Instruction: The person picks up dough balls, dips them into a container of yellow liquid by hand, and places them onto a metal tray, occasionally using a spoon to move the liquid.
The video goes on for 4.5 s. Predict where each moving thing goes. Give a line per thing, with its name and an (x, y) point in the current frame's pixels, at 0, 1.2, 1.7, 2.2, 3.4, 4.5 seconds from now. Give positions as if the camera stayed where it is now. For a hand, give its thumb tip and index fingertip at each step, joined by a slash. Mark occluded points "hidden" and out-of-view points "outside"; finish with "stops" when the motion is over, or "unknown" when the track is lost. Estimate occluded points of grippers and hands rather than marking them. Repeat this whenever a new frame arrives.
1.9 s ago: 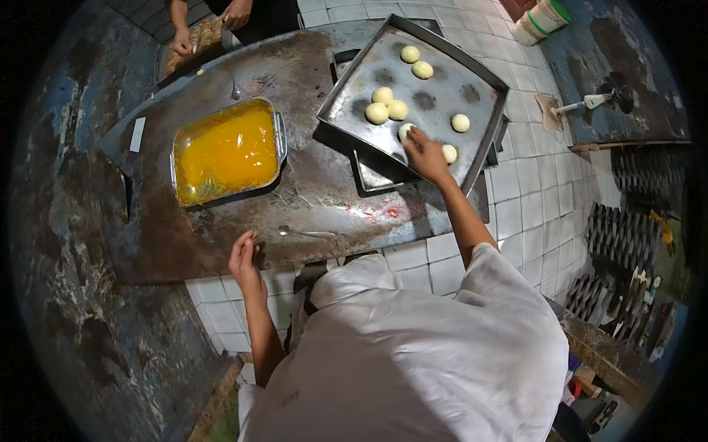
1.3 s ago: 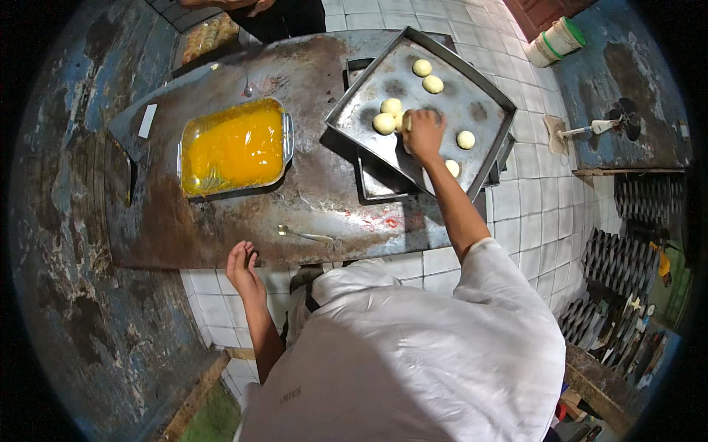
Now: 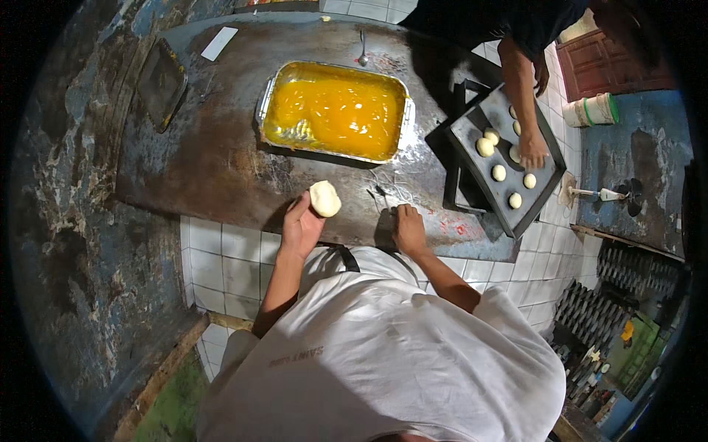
metal spoon: (389, 197) (368, 189) (389, 213) (396, 220) stops
pale dough ball: (324, 199) (346, 189) (386, 228) (426, 237) (331, 221) (324, 233)
left hand: (305, 192)/(319, 185) (325, 176)/(336, 169) (346, 209)/(370, 201) (403, 230)/(401, 208) (322, 206)/(330, 190) (301, 214)/(327, 198)
right hand: (392, 218)/(399, 210) (380, 200)/(387, 201) (401, 218)/(400, 220) (419, 249)/(423, 215) (345, 234)/(348, 219) (336, 222)/(344, 207)

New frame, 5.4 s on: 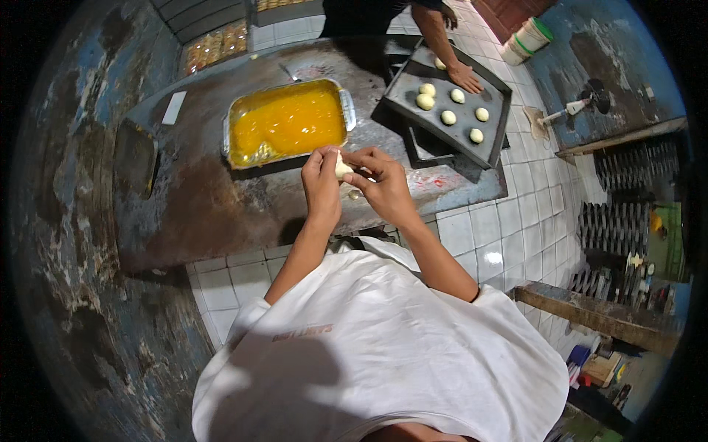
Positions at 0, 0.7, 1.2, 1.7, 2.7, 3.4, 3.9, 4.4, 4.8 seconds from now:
metal spoon: (355, 196) (355, 196) (355, 196) (355, 196) hidden (364, 197) (331, 141) (322, 150) (350, 190)
pale dough ball: (343, 167) (457, 128) (480, 97) (482, 96) stops
pale dough ball: (425, 102) (425, 102) (425, 102) (425, 102) (435, 106) (316, 173) (256, 204) (279, 187) (313, 170)
left hand: (332, 150)/(340, 151) (393, 157)/(390, 149) (339, 188)/(336, 188) (340, 196)/(337, 197) (424, 109)/(420, 104) (313, 180)/(313, 166) (242, 200)/(250, 196) (258, 181)/(268, 177) (286, 160)/(300, 152)
right hand: (348, 171)/(346, 159) (460, 128)/(457, 126) (477, 94)/(481, 92) (481, 94)/(486, 87) (451, 95)/(440, 99) (373, 204)/(375, 191) (346, 141)/(342, 139) (340, 148)/(339, 150) (356, 196)/(357, 197)

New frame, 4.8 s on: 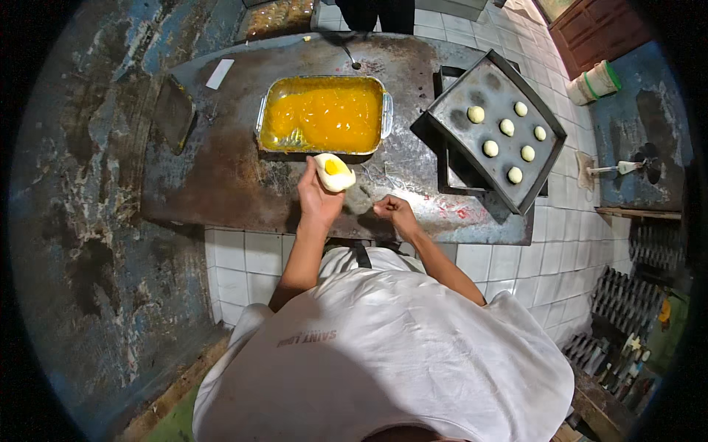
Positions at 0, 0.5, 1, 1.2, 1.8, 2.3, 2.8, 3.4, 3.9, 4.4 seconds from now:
metal spoon: (371, 198) (380, 210) stops
pale dough ball: (334, 172) (364, 195) (373, 195) (347, 187) (328, 191) (306, 211) (318, 203) (377, 187) (468, 132) hidden
left hand: (309, 157)/(325, 152) (359, 195)/(366, 181) (374, 213)/(363, 183) (336, 194)/(331, 180) (307, 194)/(311, 180) (281, 207)/(303, 196) (296, 195)/(310, 192) (369, 163)/(385, 172) (390, 178)/(388, 164) (301, 221)/(301, 216)
right hand: (375, 205)/(376, 207) (384, 213)/(373, 183) (391, 200)/(387, 190) (366, 213)/(362, 198) (324, 211)/(328, 188) (307, 218)/(313, 205) (315, 203)/(322, 190) (378, 188)/(385, 180) (467, 143)/(470, 123) (450, 110)/(457, 97)

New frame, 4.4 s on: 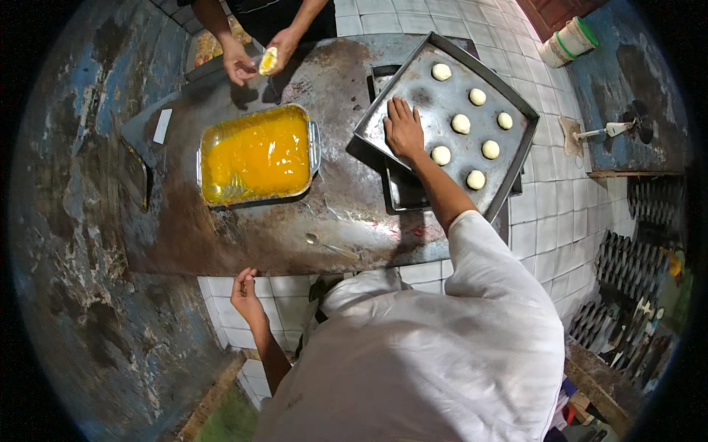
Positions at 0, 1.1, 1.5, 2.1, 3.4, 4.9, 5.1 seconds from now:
metal spoon: (330, 245) (330, 245) (330, 245) (330, 245) (290, 186) hidden hidden
pale dough ball: hidden (432, 151) (431, 153) (379, 210) (224, 238) (299, 258) (269, 263)
square metal baking tray: (449, 124) (461, 108) stops
left hand: (249, 275)/(249, 269) (282, 244)/(285, 239) (294, 240)/(297, 236) (382, 213)/(377, 198) (205, 235)/(216, 227) (301, 275)/(291, 246) (260, 265)/(249, 247)
right hand: (387, 118)/(394, 100) (440, 159)/(438, 158) (429, 161)/(439, 161) (392, 196)/(391, 198) (297, 187)/(301, 182) (309, 276)/(297, 249) (284, 286)/(277, 262)

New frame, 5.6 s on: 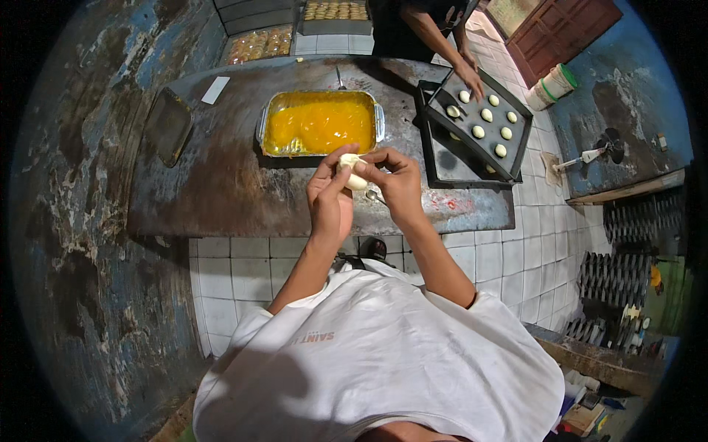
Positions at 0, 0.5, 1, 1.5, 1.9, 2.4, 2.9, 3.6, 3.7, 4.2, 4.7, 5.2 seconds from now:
metal spoon: (375, 198) (375, 198) (375, 198) (375, 198) (375, 198) (375, 198) (375, 198) (375, 198) (375, 198) (374, 184) (345, 154) (365, 190)
pale dough ball: (353, 171) (306, 180) (309, 175) (374, 166) (421, 161) (448, 158) stops
pale dough ball: hidden (457, 133) (457, 133) (457, 133) (457, 133) (457, 133) (454, 134) (427, 159) (410, 169) (314, 190) (290, 177) (351, 163)
left hand: (348, 169)/(351, 147) (293, 165)/(323, 157) (304, 162)/(317, 155) (358, 147)/(369, 153) (437, 173)/(437, 171) (336, 207)/(328, 202) (338, 213)/(333, 210) (419, 150)/(420, 149) (399, 159)/(404, 158) (302, 178)/(311, 182) (270, 174)/(286, 172) (330, 156)/(342, 152)
right hand: (357, 172)/(360, 165) (329, 165)/(332, 160) (327, 174)/(327, 158) (374, 175)/(376, 160) (427, 185)/(418, 184) (445, 165)/(445, 158) (452, 139)/(454, 131) (424, 150)/(420, 156) (408, 161)/(400, 168) (387, 188)/(387, 181) (356, 152)/(356, 153) (366, 198)/(371, 197)

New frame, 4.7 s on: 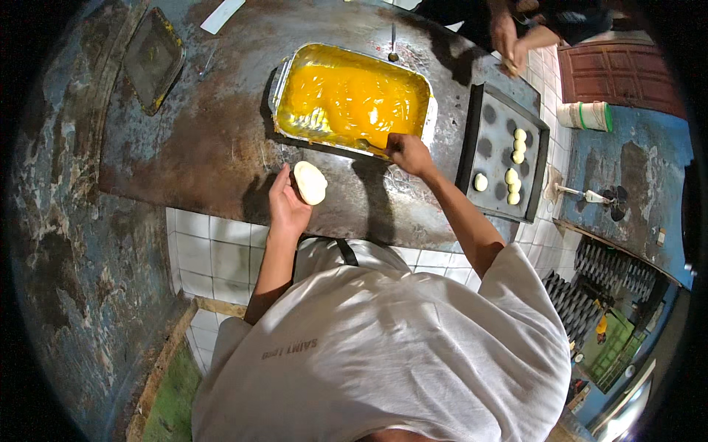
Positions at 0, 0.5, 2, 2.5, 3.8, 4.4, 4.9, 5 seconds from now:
metal spoon: (376, 147) (390, 200) hidden (423, 221) stops
pale dough ball: (310, 182) (387, 190) (396, 264) (357, 264) (449, 226) (477, 179) (491, 150) (491, 150)
left hand: (282, 166)/(302, 163) (368, 171)/(382, 167) (407, 277)/(420, 263) (372, 285)/(391, 276) (479, 221)/(479, 224) (393, 243)/(390, 237) (363, 249)/(361, 244) (368, 241)/(366, 237)
right hand: (390, 148)/(389, 150) (387, 209)/(393, 210) (409, 275)/(411, 260) (375, 276)/(383, 264) (469, 231)/(464, 215) (469, 151)/(480, 137) (503, 143)/(512, 136) (512, 154)/(518, 148)

